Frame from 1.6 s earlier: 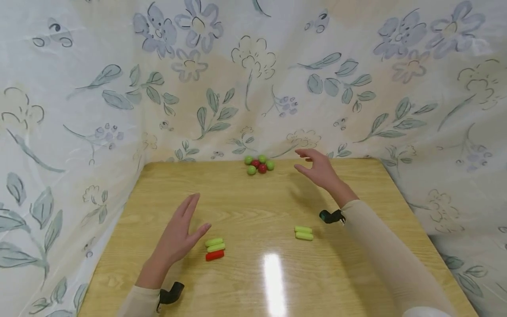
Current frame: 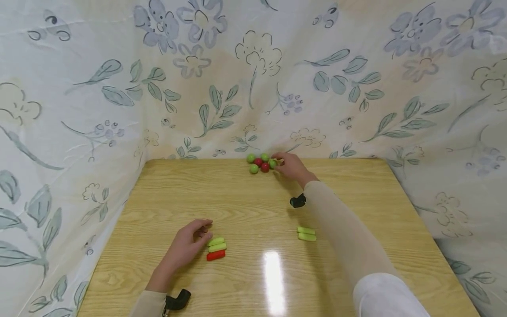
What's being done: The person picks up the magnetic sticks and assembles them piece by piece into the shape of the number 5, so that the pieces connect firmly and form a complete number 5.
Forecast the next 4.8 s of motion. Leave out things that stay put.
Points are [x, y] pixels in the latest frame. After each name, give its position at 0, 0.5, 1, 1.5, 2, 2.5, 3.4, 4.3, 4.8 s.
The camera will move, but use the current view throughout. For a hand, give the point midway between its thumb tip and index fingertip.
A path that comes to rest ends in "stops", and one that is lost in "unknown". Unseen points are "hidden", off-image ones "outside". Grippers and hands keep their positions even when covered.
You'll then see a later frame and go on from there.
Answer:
green magnetic ball: [273, 163] [272, 164] [279, 166] [277, 178] [275, 183] stops
lime green magnetic stick: [215, 241] [215, 241] [215, 241] [218, 241] [218, 241] [219, 238] [224, 222] [243, 188] [251, 186]
left hand: [213, 230] [213, 231] [215, 231] [217, 236] [218, 238] [219, 239] [226, 224] [245, 190] [253, 187]
right hand: [275, 163] [275, 163] [280, 166] [278, 179] [276, 183] stops

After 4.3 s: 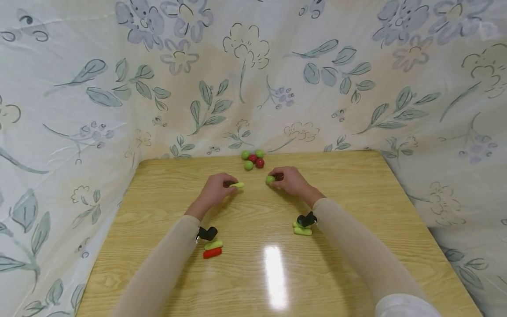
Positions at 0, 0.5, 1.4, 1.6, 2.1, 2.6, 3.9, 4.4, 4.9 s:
lime green magnetic stick: [237, 185] [245, 183] [257, 181] stops
left hand: [239, 186] [247, 183] [259, 181] [260, 181] [261, 181] [259, 179] [250, 164] stops

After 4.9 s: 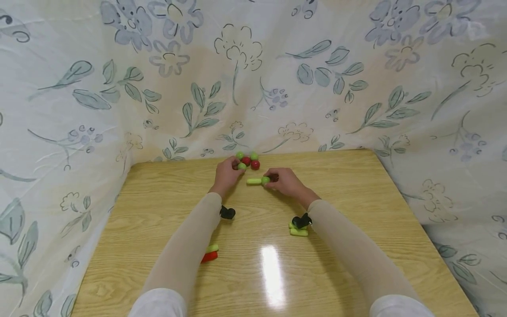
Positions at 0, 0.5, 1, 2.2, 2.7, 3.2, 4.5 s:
green magnetic ball: [242, 166] [241, 167] [239, 168] [240, 180] stops
left hand: [244, 167] [243, 168] [242, 169] [242, 180] stops
right hand: [266, 183] [266, 183] [265, 183] [266, 184] [265, 183] [265, 182] [279, 179]

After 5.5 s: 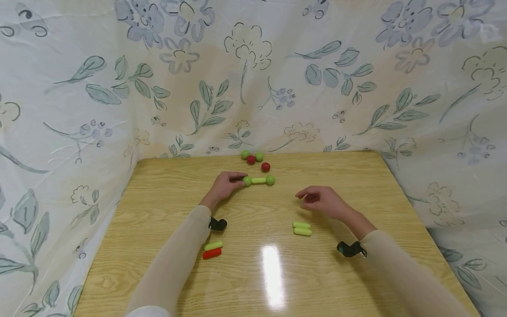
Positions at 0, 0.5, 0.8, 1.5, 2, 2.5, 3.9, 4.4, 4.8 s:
lime green magnetic stick: [301, 225] [301, 225] [299, 226] [300, 225] [297, 217] [278, 202] [249, 191] stops
right hand: [301, 202] [304, 221] [303, 223] [301, 226] [298, 218] [280, 203] [250, 193] stops

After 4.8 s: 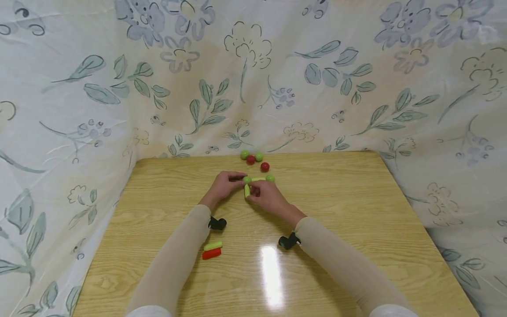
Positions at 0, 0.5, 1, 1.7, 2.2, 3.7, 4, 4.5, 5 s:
right hand: [248, 195] [250, 188] [265, 167] [275, 155] [268, 163] [268, 168] [270, 167] [272, 167] [274, 165]

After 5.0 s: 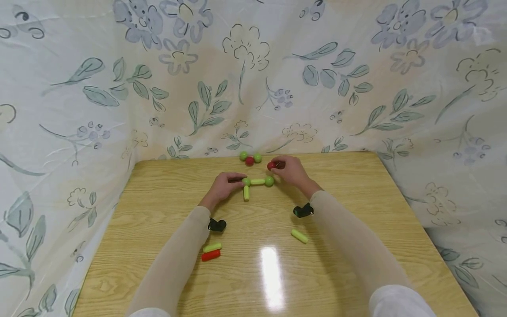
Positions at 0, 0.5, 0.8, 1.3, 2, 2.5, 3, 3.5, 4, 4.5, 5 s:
red magnetic ball: [271, 166] [272, 166] [272, 168] [268, 177] [257, 192] [253, 201] [249, 205] stops
right hand: [273, 166] [274, 166] [274, 169] [270, 178] [260, 194] [254, 203] [251, 207] [250, 206] [249, 206] [249, 205] [256, 198]

